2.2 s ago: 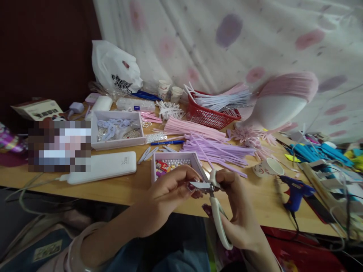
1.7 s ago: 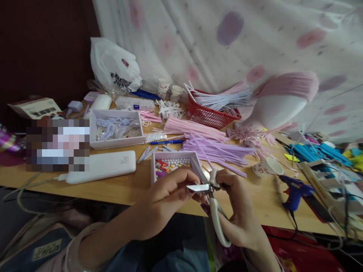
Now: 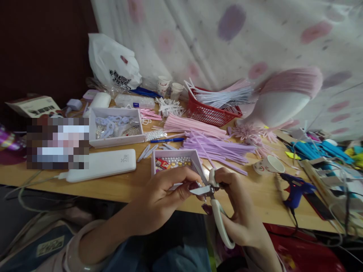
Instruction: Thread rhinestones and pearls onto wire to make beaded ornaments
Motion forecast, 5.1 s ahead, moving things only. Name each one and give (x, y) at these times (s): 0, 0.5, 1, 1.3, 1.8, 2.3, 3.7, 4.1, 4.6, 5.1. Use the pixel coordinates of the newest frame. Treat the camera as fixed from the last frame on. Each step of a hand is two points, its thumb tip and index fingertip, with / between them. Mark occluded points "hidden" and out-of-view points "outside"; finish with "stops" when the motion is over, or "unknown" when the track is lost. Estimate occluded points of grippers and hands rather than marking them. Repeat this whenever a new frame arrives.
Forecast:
scissors with pale handles: (213, 194) (233, 179) (251, 180) (251, 184) (257, 185) stops
blue pen: (167, 140) (167, 140) (167, 140) (167, 140) (167, 140) (167, 140) (167, 140) (160, 136) (165, 124) (179, 143)
small pearl bead ring: hidden (200, 181) (198, 174) (196, 175) (199, 176) (190, 174) (155, 154) (140, 141) (146, 144) (154, 137)
left hand: (199, 185)/(203, 193) (202, 176)/(204, 191) (197, 172)/(199, 186) (195, 172)/(197, 176) (198, 175)/(198, 182) (188, 169)/(187, 181) (161, 154)/(160, 152) (143, 144)/(145, 140) (141, 143)/(149, 134) (156, 135)/(162, 125)
right hand: (206, 200)/(212, 188) (221, 184)/(226, 177) (248, 185)/(253, 187) (249, 187)/(253, 188) (237, 183)/(233, 180) (192, 179)/(191, 178) (186, 145)/(178, 142) (175, 139)/(172, 141) (189, 129)/(186, 130) (194, 153)/(189, 150)

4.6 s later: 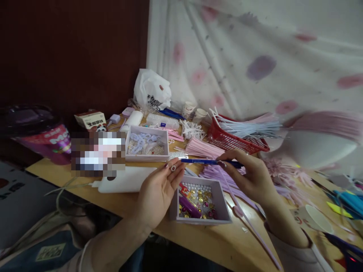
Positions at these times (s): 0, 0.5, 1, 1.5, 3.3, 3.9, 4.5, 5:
blue pen: (210, 162) (212, 180) (224, 168) (231, 174) (253, 213) (251, 208) (224, 184) (231, 179)
small pearl bead ring: (173, 168) (184, 164) (208, 146) hidden (259, 214) (255, 208) (218, 183) hidden
left hand: (169, 166)/(177, 158) (188, 163)/(195, 155) (214, 145)/(217, 140) (214, 152)/(221, 146) (283, 233)/(287, 221) (271, 218)/(291, 215) (225, 183)/(233, 186) (189, 164)/(194, 165)
right hand: (220, 163)/(216, 162) (226, 190)/(219, 186) (232, 178)/(225, 174) (236, 182)/(232, 179) (235, 181)/(225, 194) (233, 183)/(238, 203) (233, 175)/(237, 195) (232, 171)/(231, 189)

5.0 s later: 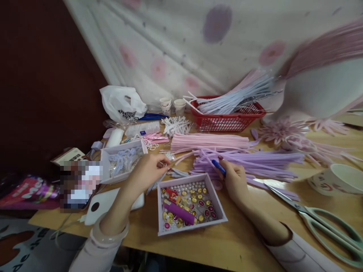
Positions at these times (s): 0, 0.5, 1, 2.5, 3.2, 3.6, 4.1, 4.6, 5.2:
blue pen: (220, 168) (240, 158) (254, 151) (196, 187) (170, 158) (166, 173) stops
left hand: (169, 167)/(173, 166) (200, 174)/(204, 176) (238, 197)/(248, 208) (177, 194)/(178, 199) (159, 165)/(165, 162) (169, 145)/(167, 143) (179, 98)/(178, 96) (183, 96)/(181, 94) (211, 122)/(210, 118)
right hand: (218, 158)/(223, 179) (241, 149)/(242, 170) (269, 143)/(263, 166) (253, 146)/(247, 154) unknown

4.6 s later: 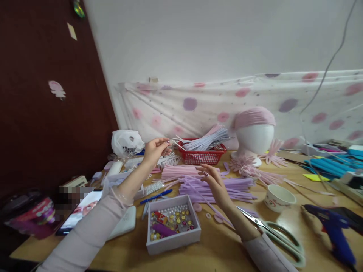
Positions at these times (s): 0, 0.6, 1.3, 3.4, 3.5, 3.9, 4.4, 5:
left hand: (170, 140)/(169, 139) (185, 155)/(185, 152) (180, 158)/(182, 156) unknown
right hand: (206, 173)/(201, 167) (199, 177)/(196, 171) (200, 184)/(202, 189) (222, 137)/(221, 145) (218, 138)/(217, 147) (207, 144)/(205, 154) (195, 151)/(196, 160) (205, 148)/(208, 157)

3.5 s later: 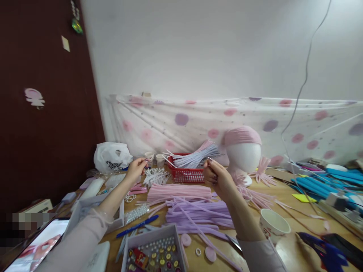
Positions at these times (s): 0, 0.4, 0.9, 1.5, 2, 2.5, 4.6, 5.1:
scissors with pale handles: (235, 246) (235, 246) (235, 246) (235, 246) (235, 246) hidden (158, 191) (150, 165)
left hand: (151, 160)/(150, 158) (161, 160)/(160, 157) (174, 159)/(170, 163) (131, 135)/(133, 141) (137, 144)/(139, 145) (148, 139)/(149, 145) (133, 153)/(132, 152) (129, 159)/(129, 158)
right hand: (207, 159)/(206, 167) (196, 165)/(194, 176) (183, 172)/(184, 181) (194, 169)/(197, 178) (188, 182)/(189, 186) (180, 178)/(179, 185) (161, 182)/(162, 201) (151, 160)/(161, 175)

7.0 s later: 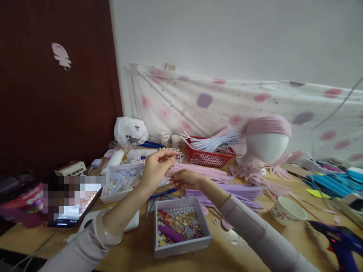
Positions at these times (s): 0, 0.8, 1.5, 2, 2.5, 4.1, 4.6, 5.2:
left hand: (179, 157)/(177, 155) (192, 174)/(195, 175) (194, 195)/(193, 197) (196, 194)/(198, 193) (198, 196)/(202, 196) (181, 218)/(183, 226) (173, 222)/(175, 226) (173, 224)/(174, 234)
right hand: (170, 173)/(167, 172) (200, 167)/(201, 170) (204, 185)/(202, 194) (205, 188)/(202, 198) (204, 191)/(201, 198) stops

